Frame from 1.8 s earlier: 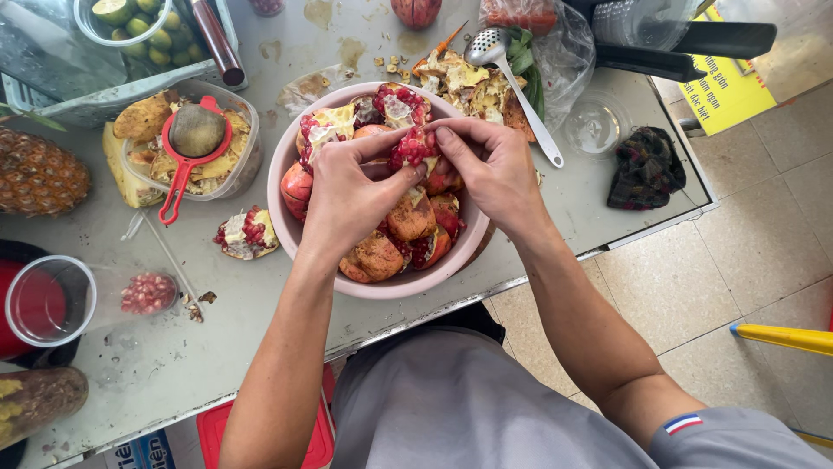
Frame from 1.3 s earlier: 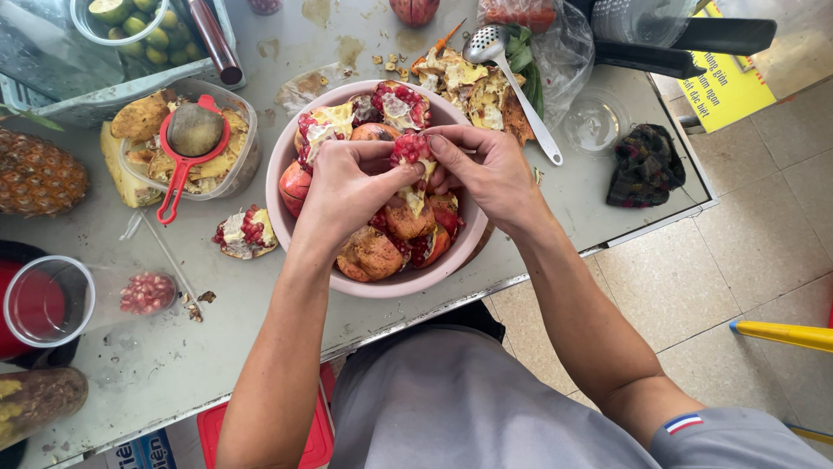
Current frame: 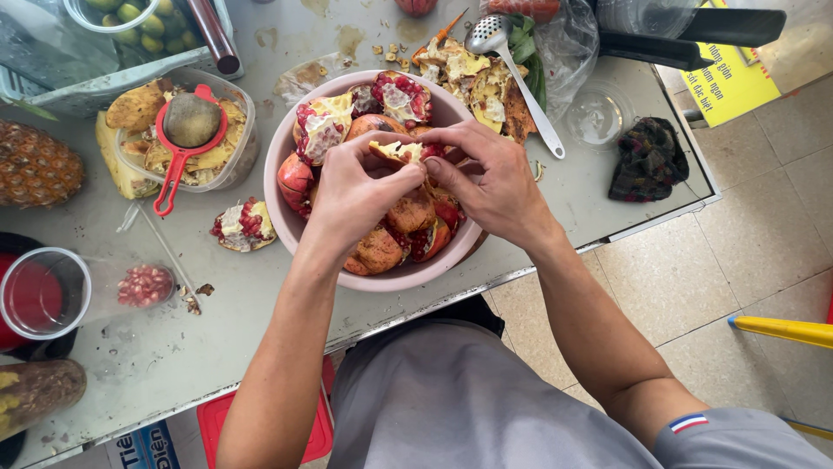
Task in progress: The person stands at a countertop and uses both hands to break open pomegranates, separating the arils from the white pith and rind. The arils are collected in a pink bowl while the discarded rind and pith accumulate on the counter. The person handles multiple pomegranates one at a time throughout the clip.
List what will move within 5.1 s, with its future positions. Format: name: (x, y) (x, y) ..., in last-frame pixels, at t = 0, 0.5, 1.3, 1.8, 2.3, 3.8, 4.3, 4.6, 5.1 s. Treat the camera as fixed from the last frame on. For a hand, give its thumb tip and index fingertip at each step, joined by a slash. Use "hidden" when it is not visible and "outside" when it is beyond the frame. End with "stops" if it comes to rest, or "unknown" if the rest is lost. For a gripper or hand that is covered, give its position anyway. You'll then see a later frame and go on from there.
pomegranate section with yellow pith: (402, 152) (407, 164) (398, 128) (406, 139) (411, 153) (394, 141) (396, 141) (400, 151) (398, 150)
left hand: (420, 168)/(415, 146) (414, 172)/(409, 138) (408, 152)/(388, 97) (411, 156)/(408, 123) (406, 157)/(409, 131) (404, 150)/(409, 133) (395, 149)/(399, 126) (412, 161)/(419, 144) (406, 157)/(415, 142)
right hand: (428, 164)/(422, 136) (445, 146)/(434, 136) (432, 157)/(434, 112) (427, 142)/(428, 112) (439, 141)/(422, 129) (448, 130)/(425, 138) (449, 138)/(441, 124) (423, 148)/(418, 124) (424, 149)/(420, 139)

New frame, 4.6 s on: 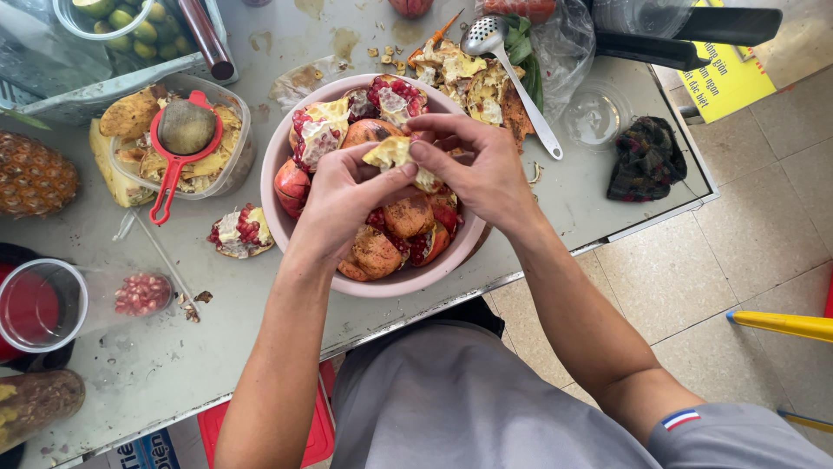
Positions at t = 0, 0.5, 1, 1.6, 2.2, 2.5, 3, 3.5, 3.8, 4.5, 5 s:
pomegranate section with yellow pith: (397, 156) (395, 155) (388, 140) (384, 134) (458, 79) (446, 64) hidden hidden hidden hidden hidden
pomegranate section with red arils: (398, 99) (398, 99) (398, 99) (398, 99) (398, 99) (398, 99) (395, 96) (406, 95) (386, 116) (350, 123) (355, 124)
left hand: (408, 166)/(415, 148) (402, 162)/(411, 147) (400, 150)/(401, 136) (390, 136)/(395, 126) (417, 104)/(400, 84) (368, 105)/(368, 91) (364, 113)/(369, 100) (369, 107)/(369, 94) (373, 94)/(359, 75) (360, 91)/(350, 96) (344, 97)/(342, 93)
right hand: (419, 153)/(414, 129) (421, 154)/(417, 143) (440, 153)/(431, 141) (436, 163)/(432, 149) (500, 84)/(485, 75) (476, 58)/(472, 48) (403, 88)/(415, 68) (417, 101)/(414, 55) (393, 112)/(372, 77) (380, 147)/(379, 128) (405, 133)/(404, 122)

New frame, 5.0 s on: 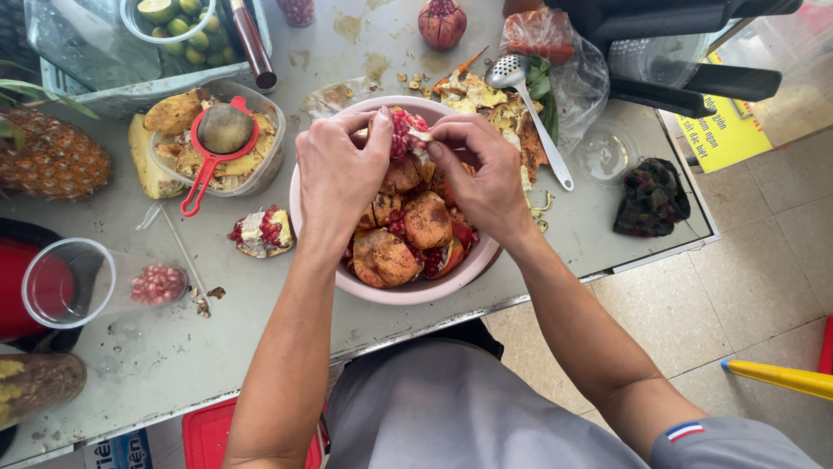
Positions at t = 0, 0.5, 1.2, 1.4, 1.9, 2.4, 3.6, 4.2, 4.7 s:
pomegranate section with red arils: (401, 133) (393, 133) (385, 139) (378, 139) (364, 143) (352, 131) (399, 145) (384, 130) (393, 138)
pomegranate wedge with white membrane: hidden hidden (320, 127) (301, 138) (297, 140) (292, 140) (302, 145) stops
scrap of white pith: (420, 143) (445, 144) (436, 145) (440, 142) (442, 144) (447, 150) (438, 123) (458, 114) hidden
left hand: (381, 111)/(378, 107) (387, 125)/(375, 99) (409, 148)/(371, 103) (402, 151)/(363, 107) (390, 156)/(349, 105) (377, 135)/(342, 102) (428, 140)/(415, 128) (415, 132)/(398, 122) (400, 166)/(394, 115)
right hand: (434, 149)/(433, 138) (463, 143)/(455, 131) (449, 148)/(447, 137) (455, 142)/(452, 132) (439, 144)/(436, 140) (440, 162)/(437, 147) (445, 128)/(437, 115) (466, 123)/(464, 104) (449, 130)/(440, 116)

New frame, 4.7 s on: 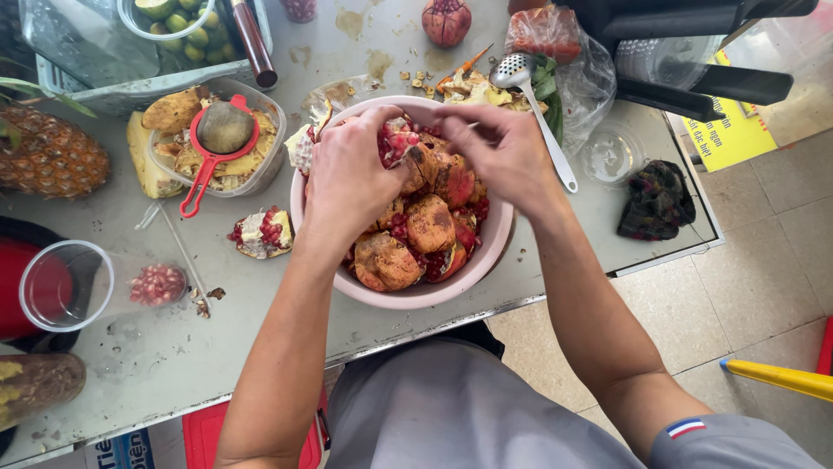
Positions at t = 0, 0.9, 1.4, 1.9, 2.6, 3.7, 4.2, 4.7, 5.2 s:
pomegranate section with red arils: (394, 138) (412, 144) (402, 137) (387, 134) (401, 137) (408, 106) (423, 126) (410, 114) (410, 114)
small pomegranate chunk: hidden hidden hidden hidden hidden (463, 128) (451, 145) (435, 144) (426, 144)
left hand: (401, 166)/(395, 115) (397, 168)/(405, 111) (414, 150)/(396, 109) (410, 156)/(395, 110) (402, 129)/(412, 106) (421, 110)/(425, 92) (419, 109)/(420, 102) (439, 157)/(431, 128) (431, 155)/(432, 117)
right hand: (450, 130)/(441, 115) (447, 134)/(431, 124) (445, 144)/(436, 133) (448, 118)/(438, 106) (433, 129)/(414, 112) (473, 121)/(461, 111) (465, 151)/(454, 136) (449, 149)/(444, 128) (450, 134)/(443, 131)

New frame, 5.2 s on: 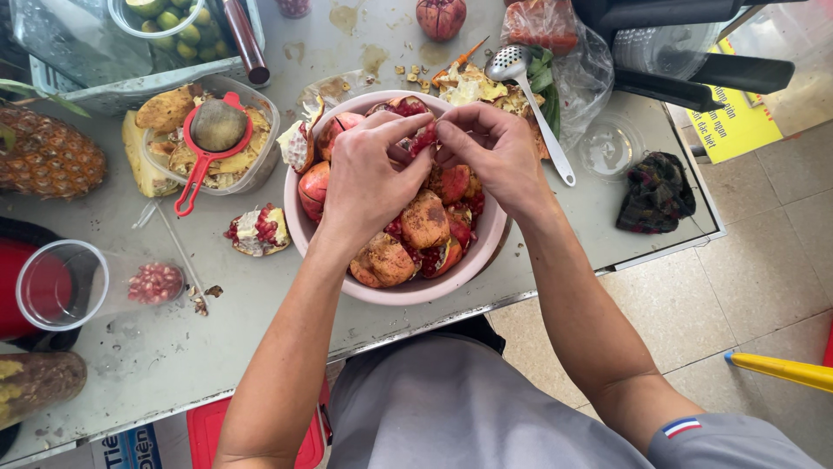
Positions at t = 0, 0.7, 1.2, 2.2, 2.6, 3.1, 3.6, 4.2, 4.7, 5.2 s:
left hand: (428, 150)/(428, 111) (429, 151)/(427, 117) (425, 155)/(421, 117) (418, 147)/(411, 115) (406, 129)/(414, 110) (416, 136)/(417, 113) (416, 145)/(412, 121) (415, 137)/(411, 121) (410, 134)/(409, 116) (412, 143)/(411, 127)
right hand: (448, 128)/(440, 125) (458, 122)/(437, 126) (449, 124)/(432, 123) (448, 132)/(428, 121) (442, 135)/(436, 117) (442, 129)/(431, 118) (437, 131)/(422, 118) (439, 134)/(433, 123) (445, 133)/(427, 121) (453, 130)/(445, 108)

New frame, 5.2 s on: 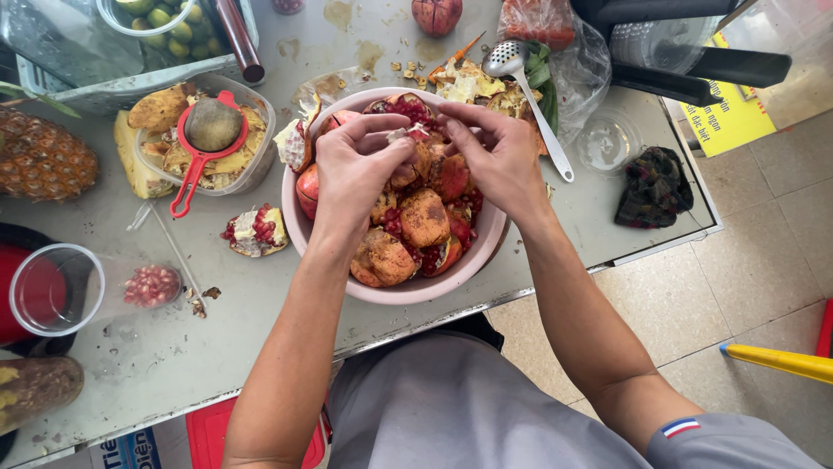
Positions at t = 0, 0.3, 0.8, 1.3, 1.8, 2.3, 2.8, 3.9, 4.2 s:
small pomegranate chunk: (411, 134) (413, 143) (417, 142) (405, 143) (408, 137) (405, 135) (403, 131) (433, 136) (437, 139)
left hand: (408, 139)/(407, 123) (420, 149)/(420, 131) (418, 150)/(427, 133) (412, 153)/(410, 112) (413, 149)/(402, 112) (412, 148)/(402, 124) (407, 143)/(401, 121) (425, 147)/(428, 123) (425, 146)/(430, 125)
right hand: (450, 126)/(441, 103) (431, 135)/(422, 121) (444, 122)/(429, 116) (442, 130)/(434, 124) (442, 136)/(435, 124) (452, 132)/(445, 119) (454, 128)/(456, 116) (443, 131)/(439, 130) (446, 135)/(438, 135)

